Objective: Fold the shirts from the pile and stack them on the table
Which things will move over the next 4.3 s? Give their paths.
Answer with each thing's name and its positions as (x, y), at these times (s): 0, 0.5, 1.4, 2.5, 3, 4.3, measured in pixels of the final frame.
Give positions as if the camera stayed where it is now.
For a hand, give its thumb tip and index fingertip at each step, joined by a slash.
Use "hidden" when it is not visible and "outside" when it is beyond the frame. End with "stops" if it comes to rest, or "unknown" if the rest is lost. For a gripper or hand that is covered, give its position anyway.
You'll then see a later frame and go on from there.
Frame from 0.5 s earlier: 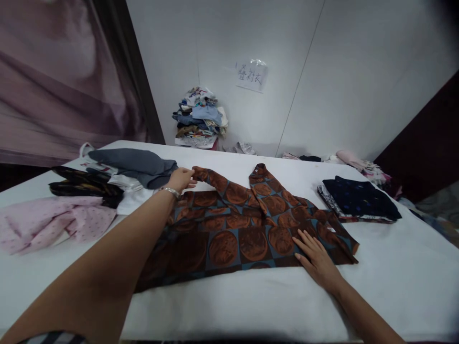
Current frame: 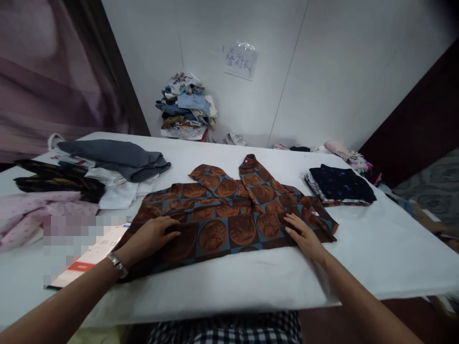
brown and blue patterned shirt: (229, 218) (229, 214) (233, 212) (244, 207) (244, 203) (225, 211)
left hand: (180, 233)/(182, 229) (176, 213)/(174, 216) (185, 195)/(181, 198) (255, 143)/(257, 142) (261, 151)/(271, 135) (172, 206)/(174, 203)
right hand: (287, 227)/(282, 218) (266, 206)/(263, 209) (280, 216)/(280, 205) (280, 215)/(279, 204) (281, 214)/(280, 204) (309, 228)/(300, 223)

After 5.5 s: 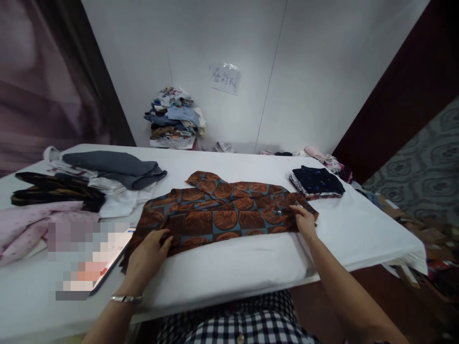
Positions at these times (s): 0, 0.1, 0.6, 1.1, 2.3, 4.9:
brown and blue patterned shirt: (222, 210) (220, 210) (224, 213) (224, 214) (231, 219) (242, 215)
left hand: (171, 236)/(171, 232) (172, 236)/(172, 231) (177, 246)/(179, 237) (197, 209)/(200, 204) (240, 196)/(247, 190) (178, 201)/(178, 203)
right hand: (295, 214)/(288, 207) (282, 207)/(276, 202) (255, 199)/(253, 200) (241, 216)/(239, 209) (252, 167)/(248, 172) (304, 187)/(300, 189)

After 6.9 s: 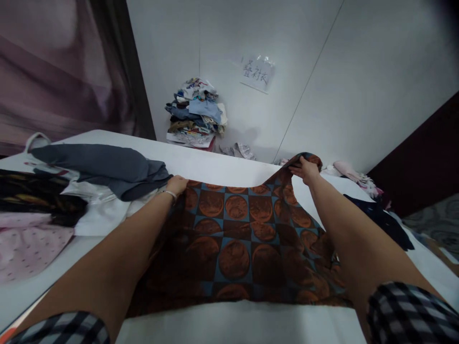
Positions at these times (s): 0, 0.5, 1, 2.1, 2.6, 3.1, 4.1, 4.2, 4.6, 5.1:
brown and blue patterned shirt: (240, 241) (239, 244) (249, 261) (228, 259) (231, 250) (235, 251) (246, 252) (245, 253) (234, 250) (233, 251)
right hand: (300, 156)/(297, 159) (343, 187)/(336, 187) (378, 303)/(372, 296) (222, 270)/(218, 254) (297, 218)/(297, 208) (300, 215)/(295, 212) (298, 224)/(296, 221) (299, 225)/(296, 222) (305, 222)/(301, 221) (294, 221)/(292, 210)

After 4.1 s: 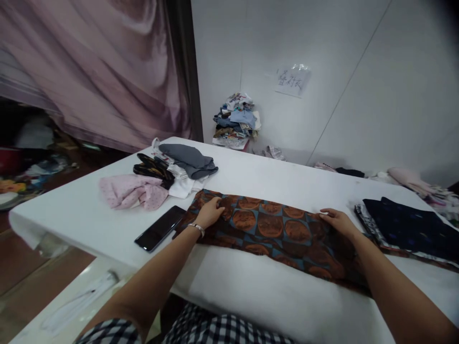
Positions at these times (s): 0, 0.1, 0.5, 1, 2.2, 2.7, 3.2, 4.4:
brown and blue patterned shirt: (269, 229) (268, 230) (259, 226) (259, 225) (260, 224) (255, 221) (255, 221) (288, 234)
left hand: (224, 207)/(222, 200) (220, 203)/(223, 198) (216, 203)/(217, 201) (229, 200)/(226, 194) (225, 209)/(230, 205) (225, 209)/(231, 205) (232, 205)/(229, 197) (212, 203)/(206, 199)
right hand: (321, 215)/(320, 214) (322, 216)/(320, 215) (328, 215)/(325, 215) (316, 211)/(316, 203) (348, 219)/(342, 214) (290, 220)/(295, 210) (270, 222)/(277, 209) (256, 233)/(258, 221)

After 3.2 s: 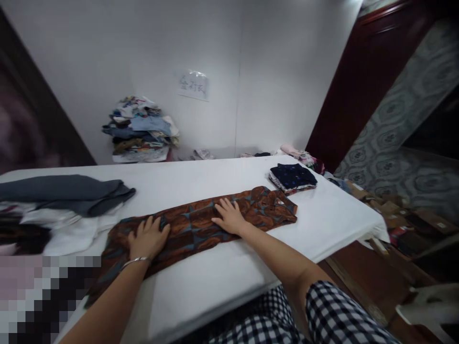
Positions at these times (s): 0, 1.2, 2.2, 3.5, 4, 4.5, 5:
brown and blue patterned shirt: (201, 226) (234, 220) (248, 217) (216, 227) (218, 225) (233, 219) (234, 221)
left hand: (168, 224)/(161, 217) (138, 236)/(128, 236) unknown
right hand: (213, 217)/(216, 204) (204, 236)/(204, 224) (208, 231)/(205, 217) (212, 229)/(206, 219) (170, 234)/(176, 217) (206, 206)/(194, 210) (223, 218)/(222, 204)

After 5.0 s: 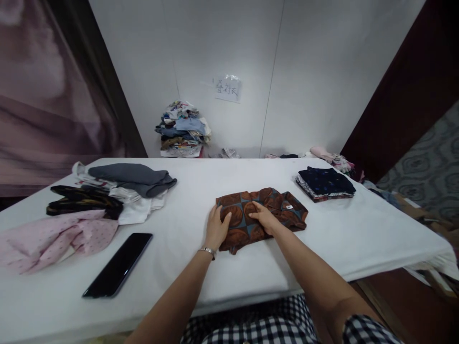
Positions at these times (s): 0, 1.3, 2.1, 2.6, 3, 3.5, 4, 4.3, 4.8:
brown and blue patterned shirt: (258, 217) (258, 214) (258, 213) (259, 214) (260, 215) (260, 215) (256, 177) (246, 231) (249, 232)
left hand: (228, 213)/(223, 206) (226, 239)/(233, 237) (229, 238)/(236, 235) (234, 223)/(233, 218) (251, 196)/(247, 187) (257, 193)/(258, 191) (235, 175)/(231, 158) (219, 253)/(228, 232) (222, 218)/(218, 216)
right hand: (249, 213)/(248, 200) (254, 214)/(251, 202) (256, 216)/(257, 202) (279, 229)/(279, 225) (272, 225)/(269, 228) (264, 221)/(267, 226) (279, 193)/(278, 193) (277, 250)/(266, 246) (277, 220)/(277, 210)

